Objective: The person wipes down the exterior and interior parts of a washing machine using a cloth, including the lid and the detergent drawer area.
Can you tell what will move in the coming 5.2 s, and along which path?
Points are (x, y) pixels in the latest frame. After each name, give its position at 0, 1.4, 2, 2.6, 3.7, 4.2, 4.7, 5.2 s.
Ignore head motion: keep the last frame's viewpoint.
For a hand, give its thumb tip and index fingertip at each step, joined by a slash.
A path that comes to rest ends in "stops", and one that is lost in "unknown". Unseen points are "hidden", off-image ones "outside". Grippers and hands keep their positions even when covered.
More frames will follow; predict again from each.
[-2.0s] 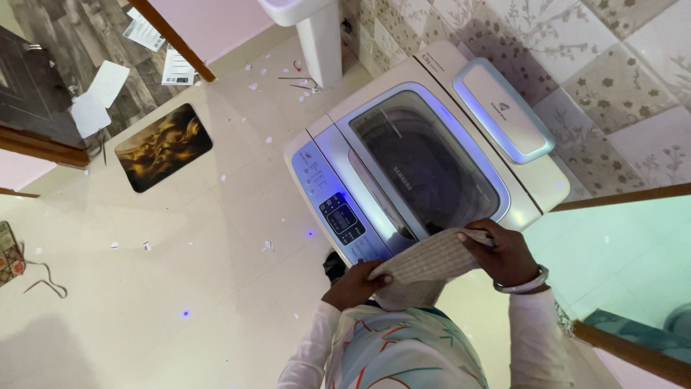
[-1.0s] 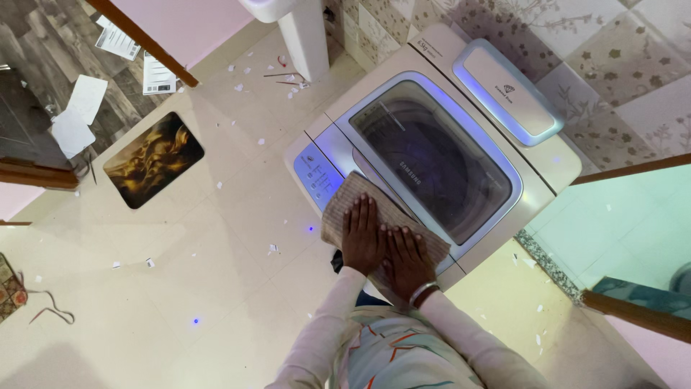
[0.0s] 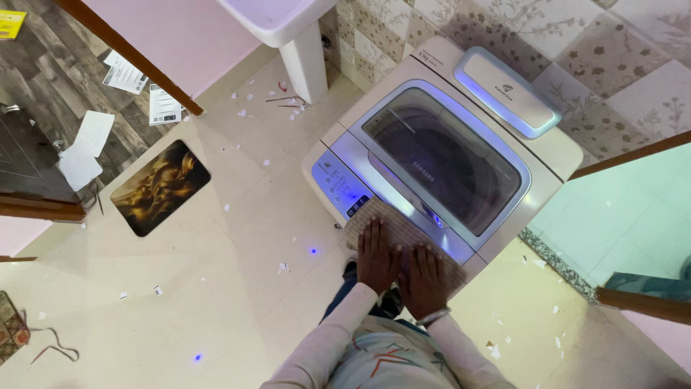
beige checked cloth: (403, 249) (349, 159) (437, 251) (486, 219) (538, 174) (514, 211) (478, 149) (427, 112)
left hand: (399, 247)/(383, 221) (352, 162)/(354, 136) (431, 254)/(443, 231) (493, 225)/(500, 196) (540, 169)/(524, 145) (515, 212)/(493, 186) (462, 145)/(437, 135) (415, 106)/(390, 100)
right hand: (400, 274)/(408, 248) (344, 186)/(357, 163) (428, 262)/(455, 251) (494, 226)/(513, 216) (531, 175)/(549, 150) (512, 215)/(512, 190) (466, 147)/(459, 127) (416, 110)/(409, 92)

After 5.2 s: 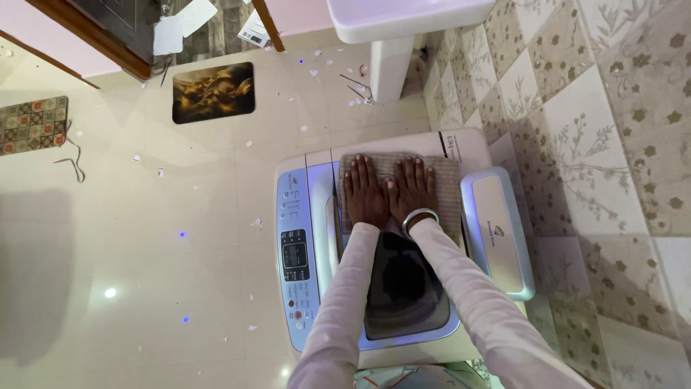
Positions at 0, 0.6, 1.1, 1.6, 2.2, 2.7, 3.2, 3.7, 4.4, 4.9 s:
beige checked cloth: (397, 192) (408, 149) (461, 242) (464, 200) (481, 298) (470, 315) (431, 332) (421, 337) (325, 385) (314, 348)
left hand: (385, 178)/(364, 156) (404, 130)/(391, 115) (459, 241)/(451, 207) (474, 185)/(467, 156) (502, 310)/(507, 272) (477, 316)/(479, 278) (436, 339)/(441, 298) (417, 337)/(420, 301) (315, 388)/(300, 354) (312, 337)/(300, 300)
right hand: (390, 182)/(399, 160) (411, 131)/(431, 115) (464, 251)/(484, 226) (475, 198)/(498, 177) (488, 321)/(533, 310) (474, 324)/(512, 313) (433, 340)/(469, 333) (421, 336)/(465, 334) outside/(340, 378) (298, 365)/(328, 347)

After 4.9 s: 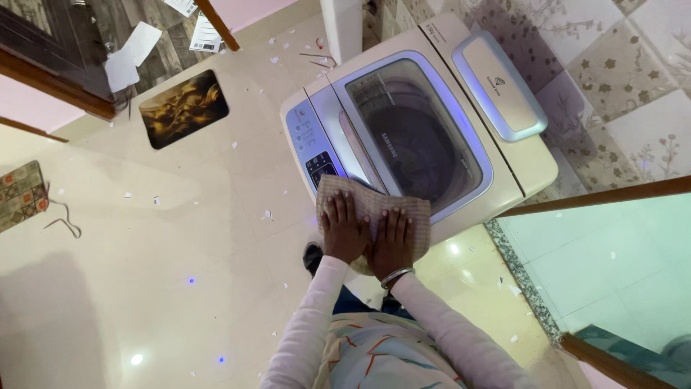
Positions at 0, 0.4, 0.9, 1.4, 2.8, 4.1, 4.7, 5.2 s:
beige checked cloth: (373, 221) (327, 178) (305, 142) (291, 107) (391, 28) (322, 68) (351, 139) (335, 154)
left hand: (366, 217)/(346, 192) (325, 169)/(314, 141) (301, 140)/(299, 111) (286, 99)/(292, 73) (392, 24)/(415, 9) (312, 62)/(338, 61) (348, 139)/(373, 143) (325, 157)/(350, 160)
right hand: (364, 237)/(386, 211) (313, 192)/(335, 169) (296, 158)/(313, 138) (279, 125)/(300, 109) (372, 27)/(396, 29) (296, 67)/(317, 83) (340, 142)/(350, 164) (324, 162)/(340, 181)

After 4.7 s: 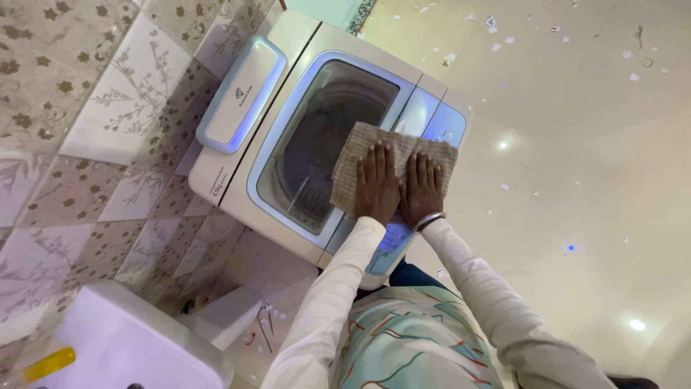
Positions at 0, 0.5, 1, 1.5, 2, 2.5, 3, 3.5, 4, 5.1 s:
beige checked cloth: (394, 173) (421, 175) (419, 204) (422, 189) (420, 115) (433, 112) (408, 212) (351, 227) (394, 232) (370, 162)
washing machine lid with glass window: (337, 155) (337, 155) (337, 155) (337, 155) (337, 155) (337, 155) (337, 155) (337, 155) (337, 155) (359, 126)
left hand: (398, 175)/(386, 147) (435, 179)/(419, 154) (434, 215)/(417, 193) (427, 197)/(408, 181) (426, 115)/(402, 99) (445, 112)/(421, 97) (411, 222)/(376, 231) (328, 235)/(296, 236) (398, 243)/(362, 246) (392, 177)/(340, 168)
right hand: (402, 183)/(416, 156) (435, 181)/(441, 152) (437, 210)/(446, 178) (428, 190)/(436, 157) (422, 109)/(416, 79) (445, 104)/(439, 72) (420, 218)/(402, 194) (353, 244)/(334, 222) (412, 237)/(392, 214) (360, 138)/(382, 107)

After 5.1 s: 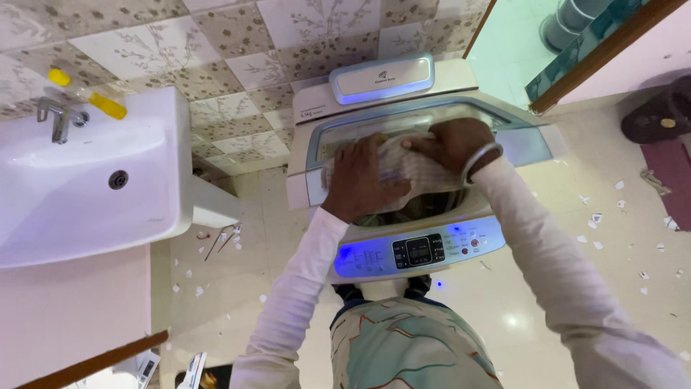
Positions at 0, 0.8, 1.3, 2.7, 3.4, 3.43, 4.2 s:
beige checked cloth: (399, 168) (387, 28) outside (367, 16) (451, 1) outside (378, 4)
washing machine lid with glass window: (416, 146) (400, 51) (405, 36) (396, 23) stops
left hand: (403, 184)/(380, 146) (376, 60)/(364, 7) (369, 18)/outside (353, 13)/outside outside outside (370, 10)/outside
right hand: (409, 147)/(441, 150) outside outside (377, 13)/outside outside outside (382, 15)/outside

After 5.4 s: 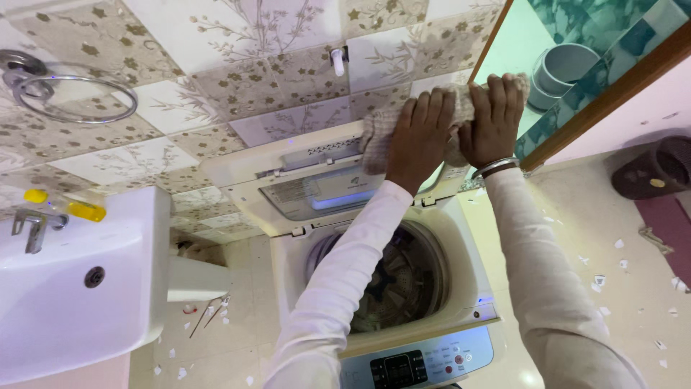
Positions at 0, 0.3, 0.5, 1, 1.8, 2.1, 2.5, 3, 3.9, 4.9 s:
beige checked cloth: (445, 124) (451, 132) (409, 149) (396, 156) (293, 186) (410, 165) (365, 183) (346, 222) (481, 119) (303, 221)
left hand: (452, 126)/(448, 89) (455, 151)/(470, 119) (398, 171)/(411, 142) (396, 176)/(388, 147) (305, 199)/(294, 190) (406, 184)/(406, 171) (353, 194)/(347, 184) (355, 232)/(348, 230) (465, 148)/(491, 124) (318, 223)/(303, 209)
right hand: (462, 120)/(472, 89) (463, 150)/(493, 124) (418, 160)/(432, 133) (410, 162)/(410, 140) (311, 196)/(307, 186) (415, 179)/(427, 163) (366, 185)/(379, 169) (363, 240)/(356, 226) (483, 124)/(516, 98) (338, 228)/(323, 216)

